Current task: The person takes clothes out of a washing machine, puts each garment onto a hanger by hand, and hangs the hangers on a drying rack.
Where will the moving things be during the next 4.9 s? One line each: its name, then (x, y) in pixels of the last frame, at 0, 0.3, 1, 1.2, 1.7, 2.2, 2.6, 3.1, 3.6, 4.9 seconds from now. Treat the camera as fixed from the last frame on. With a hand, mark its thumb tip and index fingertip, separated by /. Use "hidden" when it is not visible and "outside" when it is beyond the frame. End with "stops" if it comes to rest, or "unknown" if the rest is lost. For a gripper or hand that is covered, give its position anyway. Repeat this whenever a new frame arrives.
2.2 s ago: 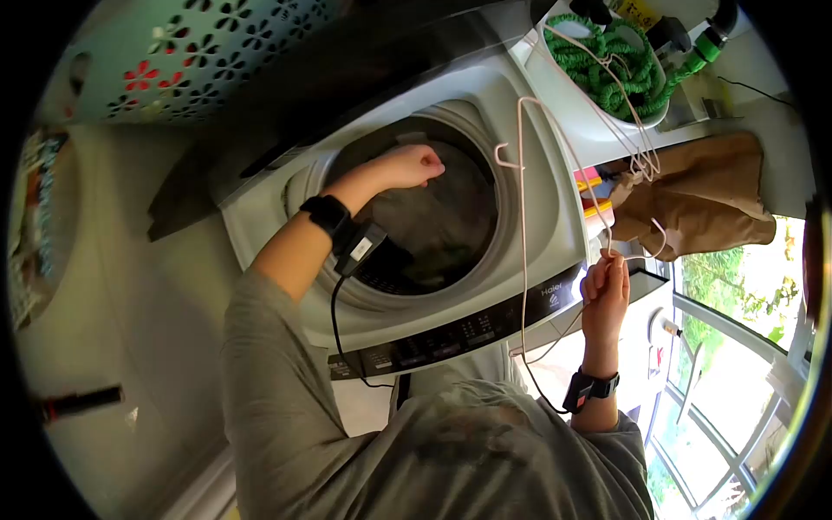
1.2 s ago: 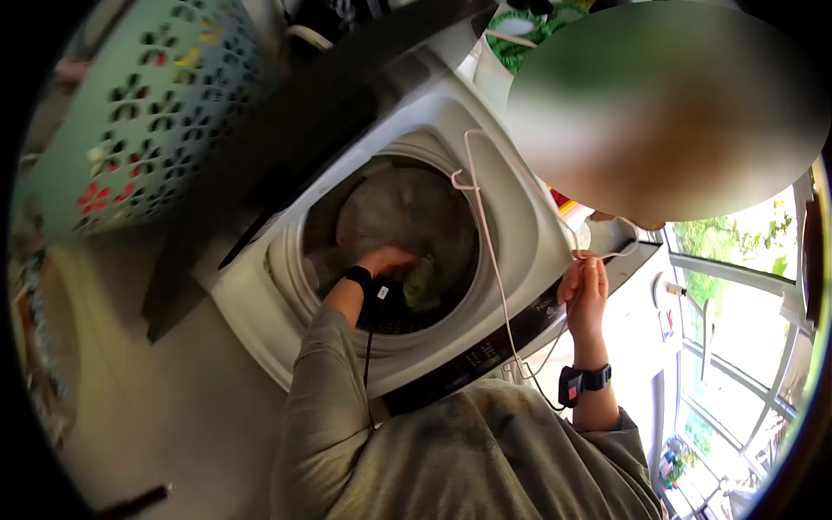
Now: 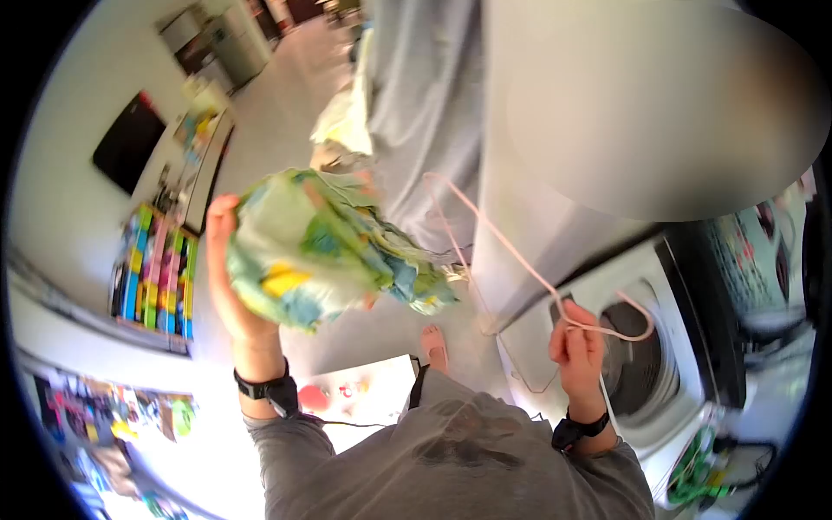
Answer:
pink wire hanger: (520, 296) (410, 225) (249, 167) (247, 171) (186, 229) (161, 277) (134, 306) (151, 352) (160, 417) (128, 460)
green patterned top: (325, 250) (296, 209) (265, 184) (258, 191) (206, 229) (156, 305) (138, 340) (136, 394) (131, 448) (140, 503)
left hand: (217, 214)/(231, 195) (261, 188)/(273, 179) (242, 203)/(231, 201) (218, 215)/(219, 213) (205, 242)/(199, 246) (140, 329)/(138, 326) (125, 374)/(126, 376) (126, 420)/(128, 420) (129, 465)/(131, 463) (153, 516)/(150, 516)
right hand: (572, 328)/(563, 304) (402, 230)/(396, 214) (255, 155)/(254, 155) (254, 161)/(252, 161) (189, 221)/(189, 220) (165, 267)/(163, 264) (138, 307)/(136, 305) (148, 361)/(159, 359) (151, 432)/(164, 435) (129, 472)/(129, 471)

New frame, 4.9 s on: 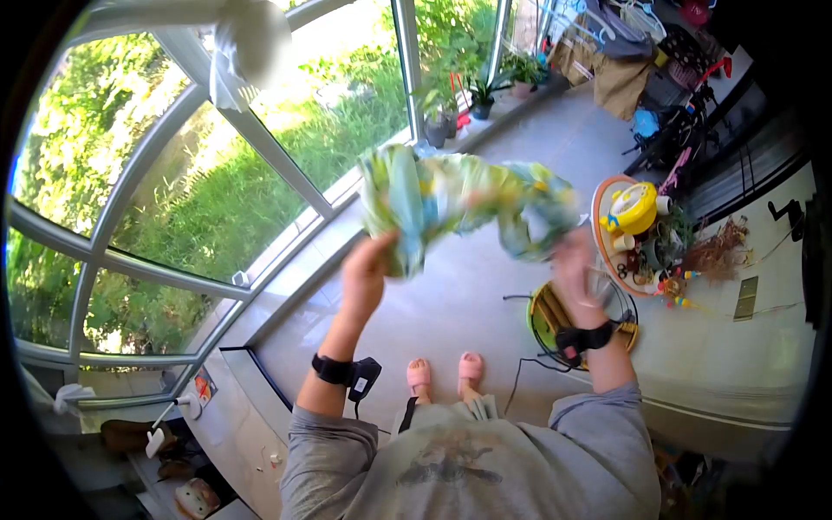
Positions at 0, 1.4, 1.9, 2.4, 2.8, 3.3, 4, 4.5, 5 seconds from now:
pink wire hanger: (566, 279) (546, 278) (567, 275) (593, 236) (582, 239) (649, 296) (638, 251) (426, 294) (491, 311)
green patterned top: (462, 201) (461, 330) (462, 320) (494, 292) (525, 293) (505, 318) (371, 306) (380, 346) (420, 346)
left hand: (383, 251)/(391, 235) (376, 312)/(386, 325) (366, 288)/(378, 286) (328, 269)/(352, 277) (455, 284)/(470, 293) (412, 253)/(430, 252) (298, 237)/(331, 228) (245, 261)/(292, 248) (260, 253)/(312, 245)
right hand: (551, 236)/(554, 235) (559, 261)/(558, 276) (595, 251)/(583, 255) (614, 219)/(595, 214) (619, 222)/(599, 223) (650, 277)/(643, 290) (689, 267)/(648, 271) (522, 290)/(494, 302) (550, 308)/(530, 325)

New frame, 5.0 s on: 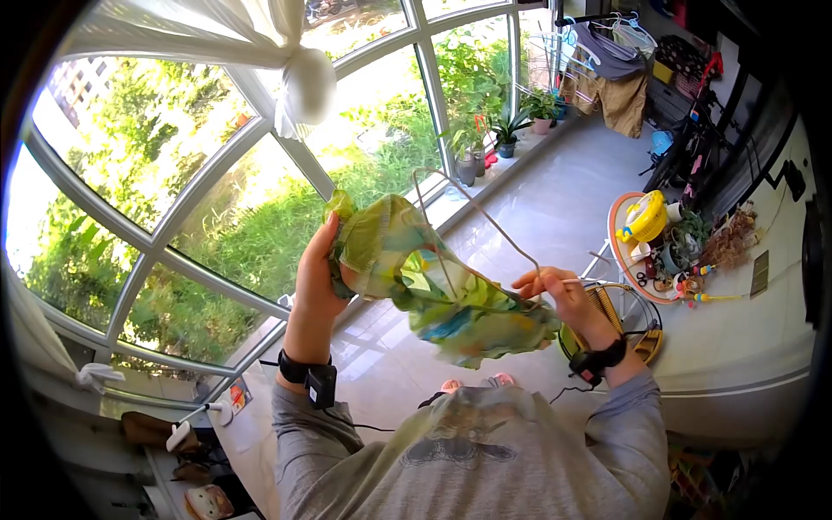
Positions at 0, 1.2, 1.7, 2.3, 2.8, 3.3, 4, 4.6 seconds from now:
pink wire hanger: (501, 279) (564, 282) (548, 290) (555, 274) (546, 276) (546, 279) (541, 268) (551, 294)
green patterned top: (439, 286) (494, 309) (496, 318) (483, 297) (481, 300) (480, 306) (472, 297) (488, 316)
left hand: (330, 211)/(366, 208) (394, 248)/(403, 246) (415, 274)/(428, 272) (409, 278)/(422, 272) (413, 287)/(427, 274) (405, 281)/(416, 273) (374, 261)/(376, 272) (409, 261)/(424, 277)
right hand: (547, 271)/(536, 293) (591, 271)/(591, 280) (573, 273)/(587, 271) (600, 252)/(610, 264) (576, 261)/(588, 267) (587, 255)/(598, 267) (589, 241)/(600, 260) (583, 272)/(593, 275)

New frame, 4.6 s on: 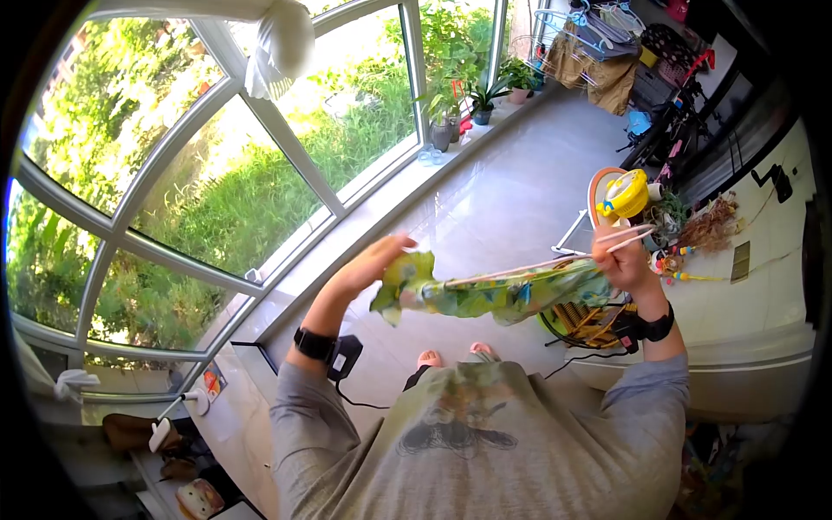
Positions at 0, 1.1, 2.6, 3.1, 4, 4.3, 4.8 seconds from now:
pink wire hanger: (559, 270) (579, 237) (470, 172) (410, 219) (406, 217) (387, 210) (389, 202)
green patterned top: (491, 292) (496, 270) (471, 244) (464, 267) (449, 253) stops
left hand: (401, 231)/(414, 248) (409, 242)/(418, 236) (370, 147)/(366, 142) (378, 155)/(378, 168) (379, 150)/(374, 163) (340, 140)/(341, 160) (346, 124)/(345, 143)
right hand: (595, 250)/(601, 252) (640, 210)/(637, 232) (589, 235)/(586, 224) (562, 248)/(560, 237) (518, 255)/(514, 241) (530, 259)/(525, 261) (498, 272)/(497, 257)

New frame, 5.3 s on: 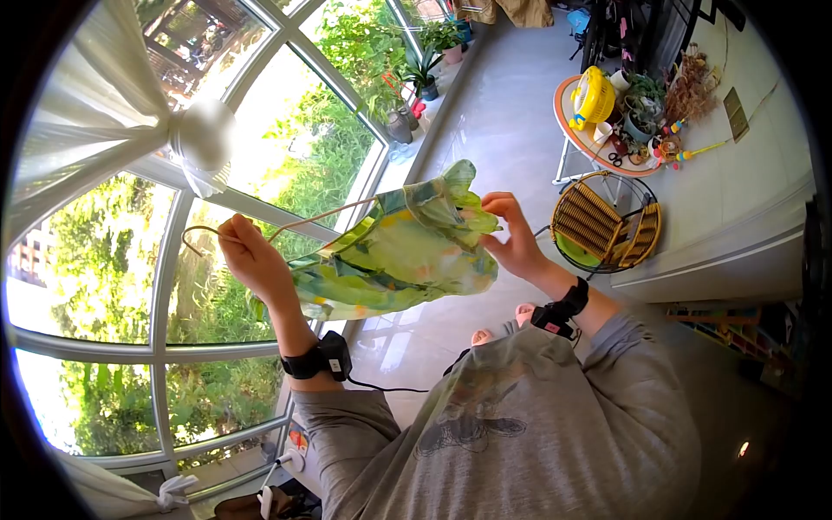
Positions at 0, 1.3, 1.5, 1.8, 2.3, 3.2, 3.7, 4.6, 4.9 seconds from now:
pink wire hanger: (312, 250) (306, 252) (297, 260) (313, 244) (318, 251) (425, 211) (470, 177) (501, 186) (500, 175)
green patterned top: (397, 260) (372, 272) (362, 277) (377, 261) (389, 270) (431, 273) (442, 258) (447, 258) (441, 262)
left hand: (236, 213)/(250, 227) (233, 215)/(256, 227) (222, 209)/(244, 220) (225, 207)/(250, 216) (218, 199)/(243, 222) (305, 272)/(305, 267) (373, 254)/(374, 238) (361, 247)/(361, 237) (347, 242)/(340, 258)
right hand: (482, 217)/(486, 209) (460, 239)/(444, 214) (448, 297)/(429, 272) (431, 285)/(415, 264) (462, 285)/(444, 277) (420, 164)/(430, 173) (478, 121)/(486, 135) (527, 143)/(534, 156) (537, 116)/(538, 136)

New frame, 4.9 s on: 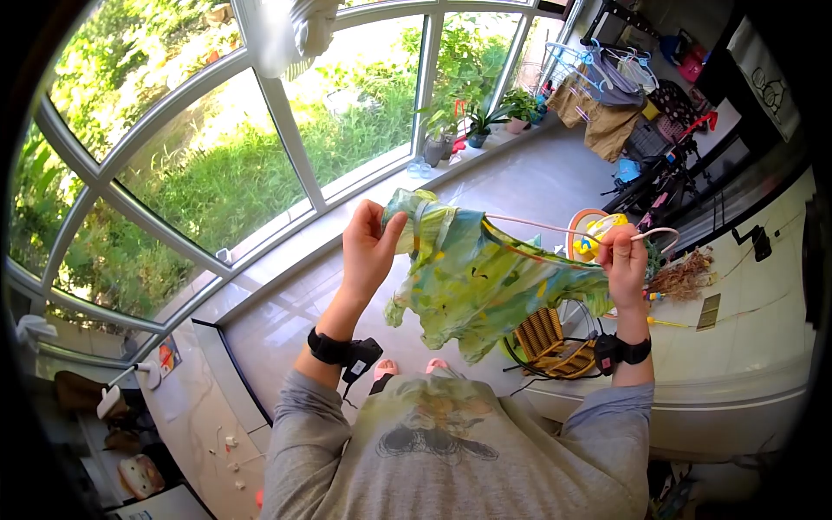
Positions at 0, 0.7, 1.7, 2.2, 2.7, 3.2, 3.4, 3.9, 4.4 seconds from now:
pink wire hanger: (566, 250) (570, 240) (575, 248) (566, 250) (549, 244) (556, 205) (627, 146) (649, 137) (565, 157)
green patterned top: (484, 283) (478, 269) (494, 281) (512, 285) (511, 286) (477, 255) (505, 200) (511, 207) (513, 220)
left hand: (401, 212)/(382, 221) (407, 238)/(393, 235) (384, 193)/(398, 204) (359, 180)/(365, 193) (466, 224)/(463, 218) (417, 223)/(416, 209) (407, 270)/(406, 264) (320, 315)/(312, 321) (384, 214)/(382, 198)
right hand: (622, 232)/(607, 242) (632, 214)/(615, 226) (631, 229)/(618, 242) (615, 230)/(604, 244) (572, 212)/(567, 224) (603, 171)/(580, 178) (691, 126)/(673, 118) (700, 120)/(684, 119) (577, 140)/(579, 146)

